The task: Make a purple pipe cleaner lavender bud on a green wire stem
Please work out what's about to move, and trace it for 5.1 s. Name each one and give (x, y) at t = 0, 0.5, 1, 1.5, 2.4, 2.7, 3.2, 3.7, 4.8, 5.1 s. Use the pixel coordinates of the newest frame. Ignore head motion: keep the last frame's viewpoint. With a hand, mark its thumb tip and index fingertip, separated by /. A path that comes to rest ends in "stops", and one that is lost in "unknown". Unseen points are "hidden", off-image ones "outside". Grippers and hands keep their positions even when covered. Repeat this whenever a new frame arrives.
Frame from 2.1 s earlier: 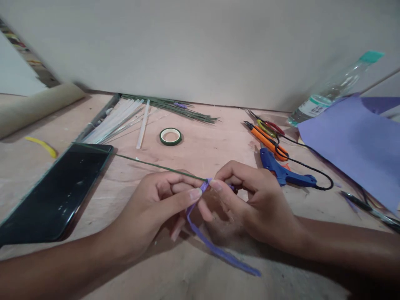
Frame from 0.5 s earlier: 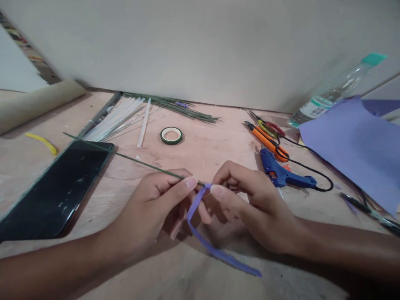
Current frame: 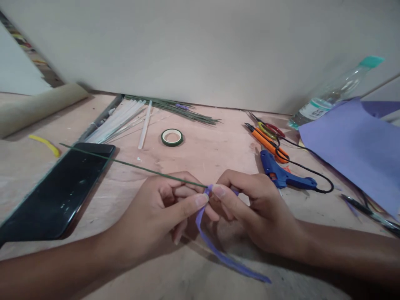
green wire stem with purple bud and strip: (200, 185) (198, 187) (197, 192) (191, 204) (207, 178) (216, 219) (208, 214) (208, 214) (212, 213) (213, 216)
left hand: (221, 202)/(213, 216) (217, 194)/(210, 206) (216, 193)/(204, 209) (220, 215)/(197, 229) unknown
right hand: (212, 187)/(222, 212) (209, 194)/(217, 206) (209, 203)/(219, 212) (207, 219)/(211, 217) (230, 163)/(239, 172) (219, 203)/(234, 206) (215, 178)/(222, 194) (217, 173)/(217, 190) (227, 185)/(207, 187) (224, 185)/(220, 194)

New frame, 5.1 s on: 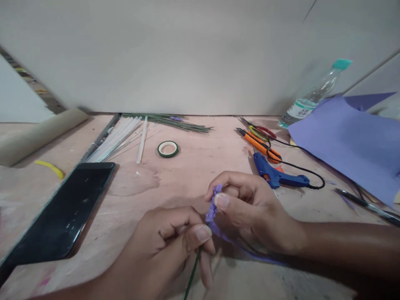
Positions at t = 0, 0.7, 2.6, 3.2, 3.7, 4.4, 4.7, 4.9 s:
green wire stem with purple bud and strip: (208, 223) (204, 218) (197, 185) (201, 187) (201, 187) (197, 194) (198, 198) (199, 197)
blue hot glue gun: (274, 175) (274, 175) (281, 166) (253, 177) (259, 174) (251, 192) (249, 192) (243, 188)
left hand: (215, 226)/(212, 260) (208, 218)/(207, 252) (209, 230)/(217, 211) (226, 287)/(252, 271) unknown
right hand: (210, 194)/(212, 201) (209, 202)/(206, 204) (260, 176)/(265, 174) (242, 185)/(246, 187) (245, 179)/(247, 182) (242, 198)/(239, 195) (238, 197)/(243, 196) (236, 196)/(241, 194)

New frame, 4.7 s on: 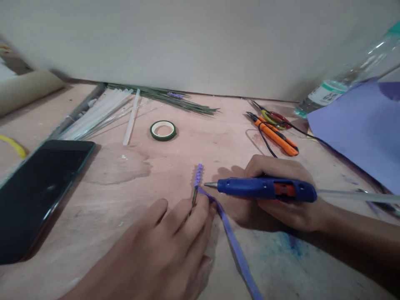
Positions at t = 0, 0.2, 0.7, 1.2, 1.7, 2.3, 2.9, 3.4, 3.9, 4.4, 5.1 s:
blue hot glue gun: (265, 189) (256, 183) (253, 183) (252, 182) (251, 181) (253, 181) (254, 183) (256, 184) (258, 187) (260, 185) (254, 192)
left hand: (219, 251)/(225, 217) (213, 256)/(216, 224) (189, 253)/(209, 222) (191, 256)/(211, 222) (195, 252)/(212, 217) (201, 277)/(222, 238) (201, 276)/(222, 231) (210, 280)/(217, 230) (215, 281)/(219, 229) (215, 282)/(217, 231) (220, 290)/(217, 234)
right hand: (248, 193)/(253, 192) (245, 191)/(251, 190) (240, 189)/(253, 190) (241, 188)/(253, 189) (237, 187)/(252, 188) (241, 187)/(253, 189) (243, 190)/(255, 190) (250, 192)/(255, 191) (252, 191)/(258, 192) (252, 191)/(261, 194) (243, 190)/(275, 197)

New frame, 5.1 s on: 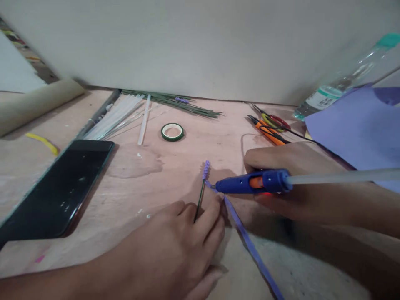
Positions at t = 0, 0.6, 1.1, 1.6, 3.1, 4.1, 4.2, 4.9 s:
green wire stem with purple bud and strip: (204, 183) (203, 184) (202, 186) (202, 138) (202, 176) (203, 178) stops
blue hot glue gun: (253, 182) (273, 149) (285, 151) stops
left hand: (224, 266)/(221, 223) (223, 265)/(219, 218) (223, 279)/(213, 281) (199, 181)/(189, 187) (208, 193)/(210, 197) (212, 197)/(212, 205) stops
right hand: (244, 182)/(271, 188) (286, 152)/(271, 143) (217, 170)/(198, 170) (221, 146)/(224, 146) (214, 178)/(216, 205) (214, 185)/(213, 201) (214, 185)/(212, 200) (211, 186)/(215, 198)

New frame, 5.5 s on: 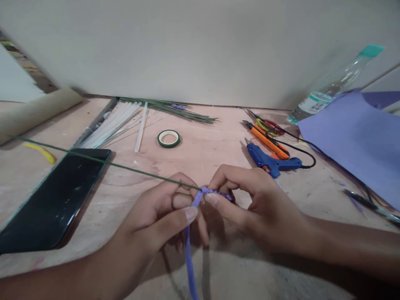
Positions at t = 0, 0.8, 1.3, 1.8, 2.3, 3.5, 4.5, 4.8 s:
left hand: (205, 207)/(201, 219) (208, 205)/(206, 211) (204, 206)/(207, 215) (208, 209)/(204, 223) (210, 208)/(206, 221) (201, 183)/(203, 247) (201, 180)/(211, 242) (200, 181)/(210, 242)
right hand: (207, 197)/(212, 206) (207, 185)/(229, 227) (206, 188)/(219, 220) (204, 192)/(219, 221) (205, 194)/(216, 216) (203, 200)/(212, 214) (204, 196)/(214, 214) (205, 196)/(213, 213)

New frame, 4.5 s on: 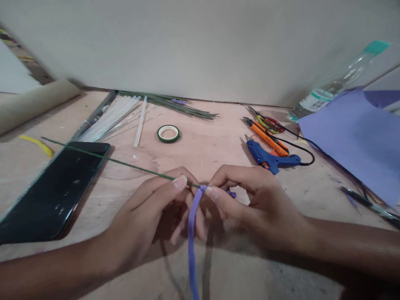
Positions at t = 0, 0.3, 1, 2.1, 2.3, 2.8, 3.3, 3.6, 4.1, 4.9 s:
green wire stem with purple bud and strip: (195, 186) (195, 186) (197, 186) (196, 186) (196, 187) (195, 189) (196, 188) (196, 189) (190, 200) (190, 188)
left hand: (200, 174)/(210, 234) (199, 175)/(209, 235) (200, 178)/(210, 223) (216, 202)/(198, 204) (213, 203)/(199, 204) (209, 184)/(197, 206) (213, 180)/(197, 204) (208, 182)/(196, 208) (217, 211)/(194, 216) (198, 188)/(200, 218)
right hand: (203, 190)/(213, 208) (204, 190)/(212, 207) (203, 186)/(215, 211) (206, 191)/(211, 203) (206, 193)/(211, 203) (207, 195)/(212, 206) (207, 189)/(218, 210) (206, 194)/(212, 208) (205, 211)/(211, 219) (205, 194)/(207, 202)

